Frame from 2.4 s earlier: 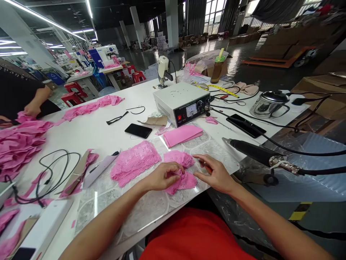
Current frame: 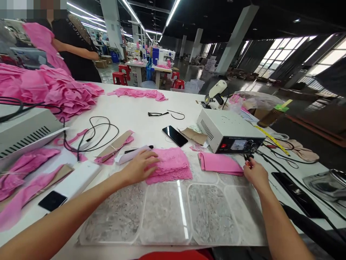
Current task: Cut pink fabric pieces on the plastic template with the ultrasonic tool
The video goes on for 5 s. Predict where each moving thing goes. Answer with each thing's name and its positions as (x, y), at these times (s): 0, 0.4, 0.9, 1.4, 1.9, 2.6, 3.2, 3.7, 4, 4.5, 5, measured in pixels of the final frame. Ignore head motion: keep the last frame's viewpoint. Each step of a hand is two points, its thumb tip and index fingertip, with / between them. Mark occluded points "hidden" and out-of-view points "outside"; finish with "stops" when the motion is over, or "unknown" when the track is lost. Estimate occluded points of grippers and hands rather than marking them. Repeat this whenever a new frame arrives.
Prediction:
red-handled thread snips: (249, 160) (252, 163) (254, 167) stops
pink lace piece: hidden hidden hidden (168, 159) (160, 160) (217, 183) (232, 196) (235, 191) (236, 195) (238, 206) (237, 205)
left hand: (158, 167)/(162, 163) (159, 167)/(160, 168) (160, 163)/(161, 165) (153, 157)/(156, 160) (161, 163)/(159, 165) (199, 189)/(201, 188) (210, 191)/(209, 194) (213, 189)/(213, 188) (223, 202)/(220, 203) (218, 211)/(223, 211) (221, 210)/(218, 213)
right hand: (244, 164)/(244, 157) (244, 162)/(242, 157) (177, 166)/(174, 166) (183, 162)/(180, 161) (164, 155)/(160, 156) (235, 178)/(233, 184) (251, 198)/(251, 204) (254, 197)/(256, 200) (255, 201)/(251, 191) (264, 219)/(258, 212) (260, 219)/(255, 215)

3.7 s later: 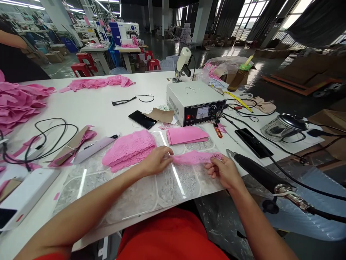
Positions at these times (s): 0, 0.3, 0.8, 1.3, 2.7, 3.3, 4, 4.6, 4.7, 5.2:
pink lace piece: (195, 157) (197, 161) (199, 169) stops
left hand: (173, 162)/(174, 161) (184, 170)/(183, 171) (179, 179)/(185, 177) (180, 177)/(179, 180) (145, 153)/(149, 148) (149, 146)/(151, 148) stops
right hand: (208, 158)/(212, 159) (209, 161)/(210, 153) (217, 173)/(216, 169) (215, 174)/(214, 171) (152, 148)/(152, 148) (152, 145)/(153, 146) (145, 145)/(151, 149) stops

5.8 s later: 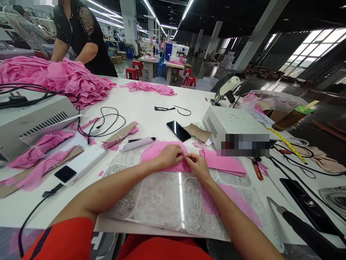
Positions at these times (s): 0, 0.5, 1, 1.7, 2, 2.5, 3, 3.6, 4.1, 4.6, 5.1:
left hand: (181, 156)/(182, 159) (180, 156)/(183, 158) (180, 156)/(183, 159) (180, 154)/(181, 157) (182, 154)/(181, 158) (181, 155)/(178, 157) (180, 155)/(176, 156) (182, 155)/(181, 161) (179, 167)/(175, 171) (158, 160)/(160, 158) (159, 161)/(164, 156)
right hand: (184, 157)/(184, 159) (184, 156)/(184, 159) (184, 157)/(184, 158) (184, 155)/(185, 157) (184, 156)/(184, 157) (183, 155)/(183, 159) (182, 156)/(182, 158) (182, 156)/(181, 158) (185, 155)/(187, 159) (170, 161)/(168, 163) (163, 161)/(161, 163)

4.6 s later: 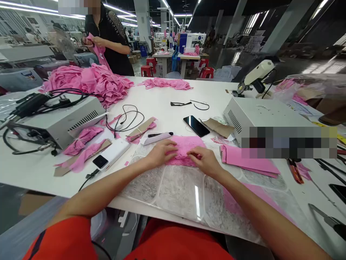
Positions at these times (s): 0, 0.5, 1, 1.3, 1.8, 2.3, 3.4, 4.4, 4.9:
pink lace piece: hidden hidden hidden hidden (184, 149) (184, 152) (177, 187) (174, 192) (174, 192)
left hand: (176, 154)/(179, 151) (177, 154)/(182, 149) (177, 156)/(182, 150) (181, 154)/(181, 153) (179, 153)/(180, 154) (174, 153)/(176, 152) (158, 187)/(161, 188) (151, 148)/(154, 142) (148, 140)/(148, 138)
right hand: (189, 155)/(186, 156) (181, 154)/(179, 156) (184, 155)/(182, 157) (183, 154)/(182, 154) (182, 151)/(185, 153) (190, 168)/(187, 168) (198, 197)/(189, 197) (189, 144)/(184, 144) (161, 134)/(163, 131)

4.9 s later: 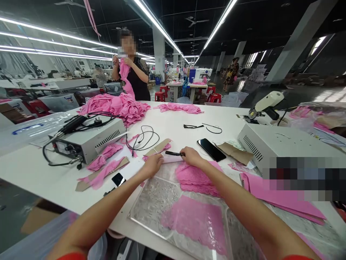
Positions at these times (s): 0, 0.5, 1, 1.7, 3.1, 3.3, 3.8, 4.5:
white paper slip: (170, 157) (167, 154) (164, 151) (161, 174) (161, 181) stops
black marker pen: (175, 154) (194, 147) (197, 151) (205, 157) (172, 192) (172, 199) (178, 204) (202, 190)
black marker cap: hidden hidden hidden hidden (161, 182) (160, 190) (164, 195) (150, 176)
right hand: (178, 155)/(179, 152) (194, 154)/(192, 155) (196, 155)/(192, 153) (201, 162)/(201, 164) (169, 187)/(168, 195) (170, 192)/(165, 191) (183, 204)/(170, 206) (211, 199)/(198, 189)

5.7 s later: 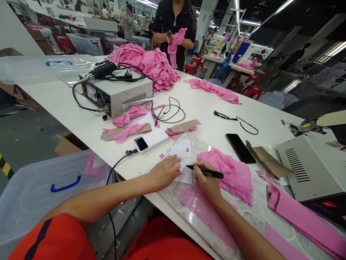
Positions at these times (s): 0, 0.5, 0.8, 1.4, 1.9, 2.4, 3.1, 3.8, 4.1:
white paper slip: (183, 161) (183, 161) (182, 161) (183, 161) (183, 161) (192, 160) stops
black marker pen: (205, 171) (206, 172) (207, 172) (205, 173) (218, 170) (219, 180) (214, 189) (214, 183) (223, 209)
black marker cap: hidden hidden hidden hidden hidden (184, 170) (190, 179) (193, 176) (198, 198)
left hand: (181, 173)/(179, 173) (181, 174)/(179, 172) (181, 173)/(178, 170) (181, 172)/(178, 170) (180, 170)/(177, 171) (187, 164)/(183, 172) (195, 174)/(189, 182) (199, 169)/(194, 177) (202, 191)/(194, 199)
right hand: (194, 166)/(194, 168) (195, 166)/(194, 170) (196, 166)/(195, 168) (195, 167)/(194, 170) (207, 163)/(205, 164) (209, 175)/(207, 176) (199, 184)/(198, 181) (208, 181)/(200, 177) (212, 202)/(203, 199)

